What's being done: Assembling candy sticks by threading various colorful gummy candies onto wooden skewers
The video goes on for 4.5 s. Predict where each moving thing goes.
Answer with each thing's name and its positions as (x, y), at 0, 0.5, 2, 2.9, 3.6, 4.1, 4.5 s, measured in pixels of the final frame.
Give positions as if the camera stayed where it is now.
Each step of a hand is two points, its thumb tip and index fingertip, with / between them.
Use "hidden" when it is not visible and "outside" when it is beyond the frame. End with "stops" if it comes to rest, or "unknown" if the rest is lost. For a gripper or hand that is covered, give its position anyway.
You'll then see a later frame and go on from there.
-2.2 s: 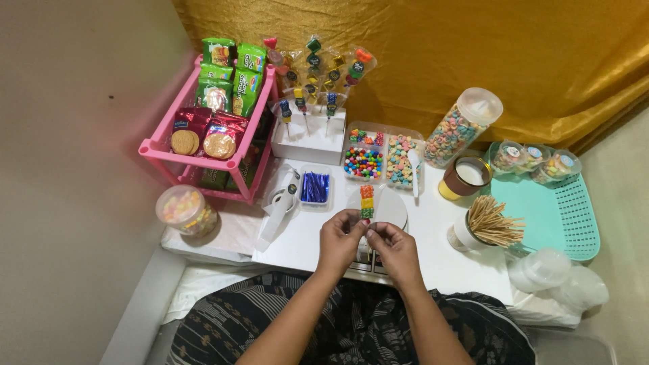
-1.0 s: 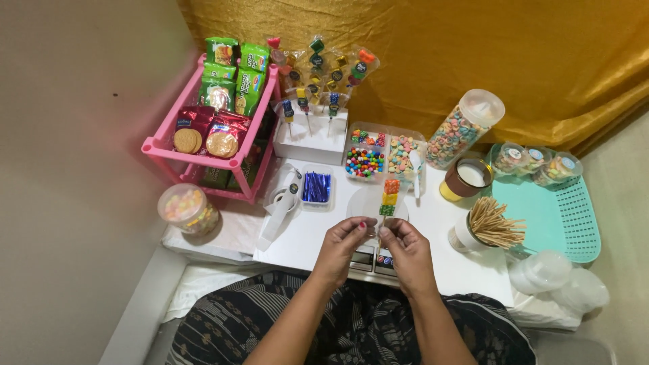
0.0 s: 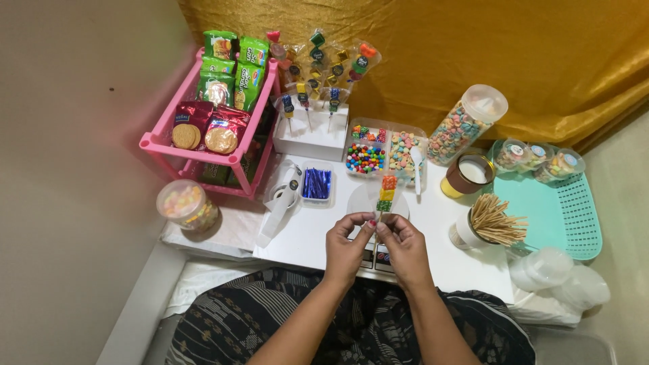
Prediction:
orange, yellow and green candy skewer in clear wrapper: (385, 199) (381, 196) (366, 209) (376, 214) stops
left hand: (376, 223)/(374, 217) (375, 219)/(374, 214) (366, 222)/(366, 218) (369, 229)/(371, 226) (370, 228)/(368, 224) (367, 231)/(368, 225) (368, 236)/(368, 230)

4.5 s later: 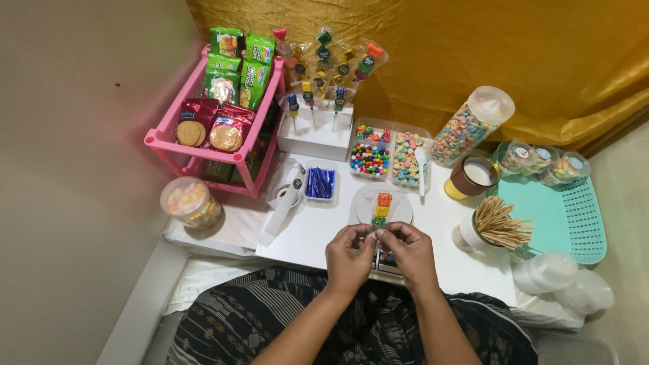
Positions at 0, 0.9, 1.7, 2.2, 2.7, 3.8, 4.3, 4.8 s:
orange, yellow and green candy skewer in clear wrapper: (380, 215) (374, 214) (369, 234) (373, 235) (381, 243) (356, 230) (345, 228) (344, 230)
left hand: (372, 238)/(373, 231) (373, 236)/(369, 230) (369, 254)/(365, 254) (368, 253)/(366, 255) (372, 258)/(371, 256) (352, 247)/(357, 246) (344, 246)/(349, 241) (344, 246)/(348, 242)
right hand: (378, 233)/(380, 233) (375, 232)/(373, 230) (370, 259)/(375, 252) (378, 252)/(380, 213) (370, 223)/(368, 223) (368, 194)/(363, 191) (322, 170)/(321, 168) (314, 172)/(311, 173)

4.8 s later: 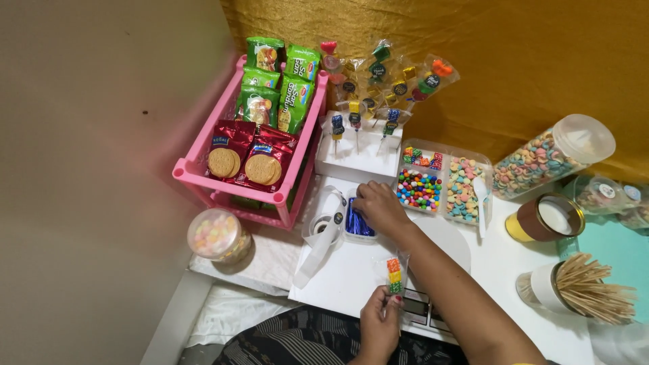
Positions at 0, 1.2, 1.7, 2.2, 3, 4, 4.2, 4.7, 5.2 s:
orange, yellow and green candy skewer in clear wrapper: (394, 281) (413, 284) (432, 291) (436, 287) (436, 286) (442, 288) (441, 287) (433, 284) (431, 285)
blue twist tie: hidden (404, 290) (415, 296) (420, 303) (431, 305) (434, 308) (433, 305) stops
left hand: (395, 301)/(400, 297) (411, 307)/(414, 304) (426, 319)/(410, 294) (429, 313)/(421, 301) (428, 309)/(422, 303) (431, 315)/(430, 313) (430, 315)/(432, 315) (422, 309)/(422, 303) (425, 308)/(422, 306)
right hand: (359, 207)/(355, 208) (422, 302)/(414, 299) (437, 309)/(426, 304) (442, 309)/(435, 311) (447, 317)/(445, 316) (439, 324)/(438, 313) (437, 316)/(434, 310) (433, 321)/(430, 307) (435, 323)/(427, 309)

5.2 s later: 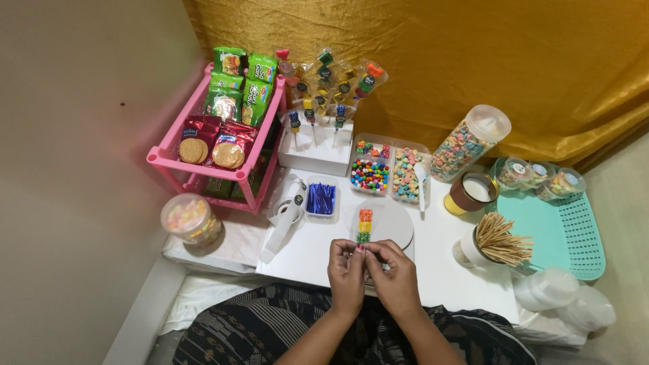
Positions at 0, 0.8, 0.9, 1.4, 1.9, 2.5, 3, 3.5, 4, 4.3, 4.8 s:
orange, yellow and green candy skewer in clear wrapper: (364, 230) (371, 234) (371, 234) (373, 238) (376, 225) (379, 225) (376, 226) (379, 227) (374, 221) (370, 219) (366, 216)
blue twist tie: (362, 246) (365, 249) (365, 250) (367, 253) (368, 240) (373, 242) (372, 242) hidden hidden hidden (364, 232)
left hand: (361, 250)/(359, 249) (356, 250)/(358, 248) (356, 250)/(357, 248) (360, 251)/(361, 251) (364, 242)/(363, 240) (366, 237)/(363, 233) (364, 234)/(362, 234) (368, 238)/(368, 232) (359, 231)/(361, 232) (355, 229)/(360, 230) (352, 227)/(356, 228)
right hand: (366, 257)/(361, 249) (375, 255)/(374, 252) (375, 255)/(373, 252) (378, 253)/(375, 251) (375, 242)/(374, 240) (371, 239)/(375, 237) (373, 232)/(375, 229) (375, 238)/(375, 214) (374, 238)/(377, 214) (369, 233)/(382, 216) (370, 231)/(386, 224)

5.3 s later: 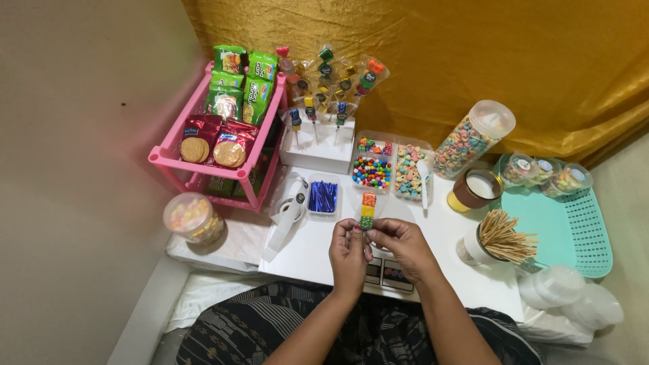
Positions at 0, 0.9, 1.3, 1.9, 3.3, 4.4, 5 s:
orange, yellow and green candy skewer in clear wrapper: (367, 215) (376, 216) (384, 223) (385, 224) (378, 223) (378, 215) (371, 209)
blue twist tie: (365, 230) (373, 232) (384, 236) (385, 237) hidden (379, 227) (373, 223)
left hand: (354, 227)/(358, 226) (370, 234)/(370, 234) (376, 241)/(378, 239) (372, 227)/(361, 218) (367, 217)/(367, 210) (373, 222)/(369, 203) (360, 201)/(361, 198)
right hand: (368, 236)/(366, 227) (377, 235)/(376, 232) (387, 238)/(388, 239) (396, 224)/(400, 217) (379, 222)/(386, 198) (380, 219)/(385, 199) (373, 231)/(383, 205)

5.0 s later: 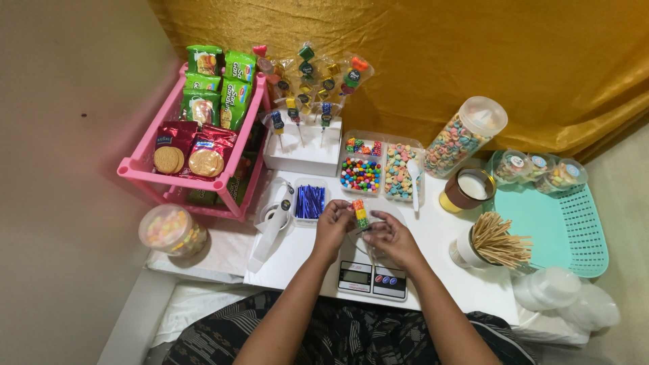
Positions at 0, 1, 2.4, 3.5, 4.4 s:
orange, yellow and green candy skewer in clear wrapper: (361, 217) (349, 214) (358, 231) (364, 241) (368, 238)
blue twist tie: (364, 231) (354, 224) (360, 243) (361, 253) (364, 251)
left hand: (350, 209)/(350, 206) (340, 197)/(342, 194) (357, 213)/(358, 209) (367, 223)/(364, 222) (362, 222)/(359, 219)
right hand: (364, 241)/(373, 212) (359, 253)/(367, 231) (366, 232)/(367, 224) (374, 228)/(374, 225) (379, 225)/(380, 222)

